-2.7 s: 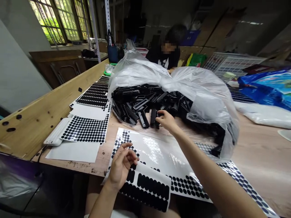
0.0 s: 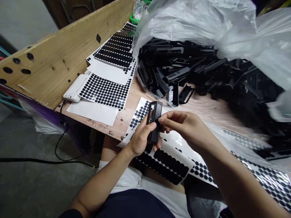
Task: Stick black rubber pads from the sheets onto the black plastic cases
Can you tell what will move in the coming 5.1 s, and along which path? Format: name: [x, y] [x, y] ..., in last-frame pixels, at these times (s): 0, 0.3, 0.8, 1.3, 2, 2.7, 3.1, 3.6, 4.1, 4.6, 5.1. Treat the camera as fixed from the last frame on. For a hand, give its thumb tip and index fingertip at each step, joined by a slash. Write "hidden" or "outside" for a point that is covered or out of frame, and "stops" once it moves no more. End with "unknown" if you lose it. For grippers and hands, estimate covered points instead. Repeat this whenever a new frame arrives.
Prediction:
black plastic case: [154, 123] [155, 123] [140, 117] [155, 123] [161, 130] [161, 130] [160, 130] [160, 129] [153, 121] [150, 120] [153, 124]
black plastic case: [173, 94] [173, 94] [173, 94] [173, 94] [173, 94] [173, 94] [173, 94] [173, 94] [178, 90] [207, 110] [161, 130]
oblong black rubber pad: hidden hidden [153, 138] [175, 133] [171, 121] [169, 121] [169, 120] [169, 119] [156, 107] [150, 108] [156, 112]
round black rubber pad: [158, 122] [158, 122] [140, 121] [156, 122] [163, 129] [163, 129] [163, 128] [162, 128] [154, 119] [151, 118] hidden
left hand: [156, 122]/[160, 120] [157, 122]/[159, 120] [137, 113]/[142, 123] [154, 119]/[160, 120] [161, 129]/[168, 118] [162, 129]/[169, 119] [162, 128]/[169, 119] [162, 129]/[167, 119] [157, 121]/[159, 126] [157, 121]/[157, 108] [167, 130]/[162, 127]
right hand: [155, 119]/[161, 125] [154, 120]/[161, 124] [152, 130]/[155, 127] [178, 130]/[178, 132] [177, 117]/[175, 119] [174, 115]/[174, 116] [175, 116]/[174, 116] [175, 117]/[180, 103] [171, 95]/[176, 98] [214, 109]/[192, 111] [174, 116]/[168, 102]

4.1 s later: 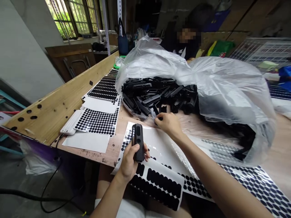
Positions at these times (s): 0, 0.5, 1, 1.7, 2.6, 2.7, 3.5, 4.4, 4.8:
black plastic case: [138, 143] [137, 142] [139, 146] [129, 142] [131, 141] [131, 141] [124, 137] [135, 140] [135, 140]
black plastic case: [157, 113] [176, 128] [147, 150] [138, 144] [141, 146] [141, 145] [133, 143] [143, 150] [143, 151]
oblong black rubber pad: [138, 131] [135, 132] [139, 135] [127, 134] [130, 135] [130, 134] [122, 134] [135, 133] [135, 134]
oblong black rubber pad: hidden hidden hidden hidden hidden hidden [145, 155] [148, 139] [148, 140]
round black rubber pad: hidden hidden hidden [148, 137] [142, 144] [142, 144] [133, 140] [146, 149] [146, 150]
left hand: [140, 143]/[144, 147] [141, 143]/[142, 131] [148, 149]/[148, 147] [136, 140]/[143, 139] [140, 143]/[141, 139] [140, 143]/[141, 139] [129, 138]/[138, 138] [141, 143]/[146, 138] [140, 143]/[146, 138]
right hand: [152, 118]/[157, 121] [176, 127]/[167, 130] [149, 137]/[147, 126] [145, 137]/[150, 141] [138, 147]/[146, 147] [138, 148]/[146, 148] [143, 150]/[145, 151] [148, 134]/[151, 137] [146, 135]/[151, 138]

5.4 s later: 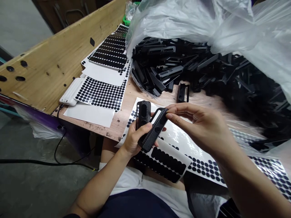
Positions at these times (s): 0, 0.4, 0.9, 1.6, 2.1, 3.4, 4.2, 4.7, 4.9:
black plastic case: [143, 117] [143, 117] [138, 115] [131, 116] [135, 116] [134, 114] stops
black plastic case: [153, 130] [152, 130] [149, 122] [139, 122] [142, 118] [140, 115] stops
black plastic case: [183, 93] [183, 93] [184, 91] [149, 119] [154, 123] [146, 122] [148, 125] stops
oblong black rubber pad: [144, 110] [142, 110] [135, 108] hidden hidden hidden hidden hidden hidden
oblong black rubber pad: [162, 118] [161, 119] [155, 110] hidden hidden hidden hidden hidden hidden
round black rubber pad: [156, 129] [156, 129] [151, 121] hidden hidden hidden hidden hidden hidden
left hand: [153, 121]/[156, 116] [153, 122]/[154, 114] [148, 117]/[151, 112] [141, 117]/[141, 113] [149, 120]/[147, 114] [143, 116]/[148, 114] [145, 117]/[146, 116] stops
right hand: [166, 114]/[166, 114] [166, 113]/[165, 113] [176, 95]/[181, 93] [164, 127]/[157, 128] [152, 135]/[151, 140] [155, 122]/[156, 124] [149, 124]/[154, 125] [146, 125]/[153, 125] [149, 122]/[154, 128]

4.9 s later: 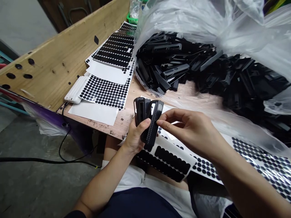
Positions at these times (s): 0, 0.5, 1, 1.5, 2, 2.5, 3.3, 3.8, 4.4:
black plastic case: [140, 111] [134, 110] [143, 113] [144, 113] [144, 113] [144, 113] [144, 113] [144, 113] [147, 114]
black plastic case: [146, 113] [138, 113] [150, 113] [151, 114] [151, 113] [150, 113] [151, 114] [150, 114] [153, 117]
black plastic case: [154, 124] [142, 118] [154, 126] [154, 127] [153, 127] [153, 127] [153, 127] [152, 128] [156, 128]
oblong black rubber pad: hidden hidden [178, 114] [164, 116] [163, 116] [164, 116] [163, 116] [162, 116] [165, 117]
round black rubber pad: [157, 123] [143, 117] [157, 125] [156, 127] [156, 127] [156, 127] [156, 127] [156, 127] hidden
left hand: [151, 117]/[150, 115] [138, 111]/[144, 111] [151, 118]/[156, 118] [152, 119]/[156, 119] [152, 119]/[156, 118] [151, 119]/[156, 118] [152, 119]/[155, 118] stops
right hand: [154, 120]/[159, 126] [155, 121]/[156, 123] [181, 110]/[181, 113] [169, 111]/[169, 115] [166, 111]/[168, 114] [168, 111]/[169, 114] [165, 113]/[168, 116] [167, 113]/[167, 114] [166, 112]/[169, 99]

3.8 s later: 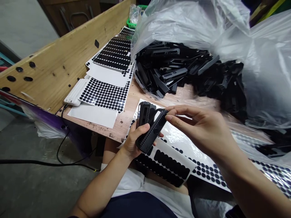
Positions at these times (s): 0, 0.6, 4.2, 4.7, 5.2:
sheet of oblong black pads: [161, 163] [161, 163] hidden hidden [145, 213]
right hand: [166, 116]/[167, 118] [165, 115]/[169, 103] unknown

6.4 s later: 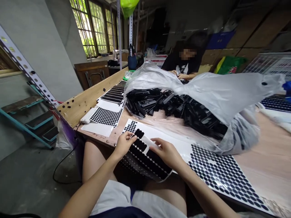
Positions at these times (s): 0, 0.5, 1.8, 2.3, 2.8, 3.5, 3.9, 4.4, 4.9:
black plastic case: hidden hidden [160, 122] [154, 125] [132, 127] [127, 126] [130, 128] [133, 131] [133, 131]
oblong black rubber pad: hidden hidden hidden hidden hidden [138, 136] [139, 132] [136, 124] [137, 125]
left hand: [137, 136]/[135, 136] [152, 155]/[149, 156] [146, 148]/[146, 148] [139, 122]/[146, 134] [131, 121]/[138, 126] [127, 120]/[133, 124] [130, 123]/[135, 127] [133, 127]/[137, 133] [133, 127]/[137, 133]
right hand: [149, 146]/[148, 141] [148, 137]/[147, 138] [164, 123]/[163, 119] [162, 122]/[162, 121] [141, 133]/[143, 135] [139, 135]/[141, 136] [139, 130]/[140, 132] [137, 121]/[140, 125] [138, 123]/[140, 126]

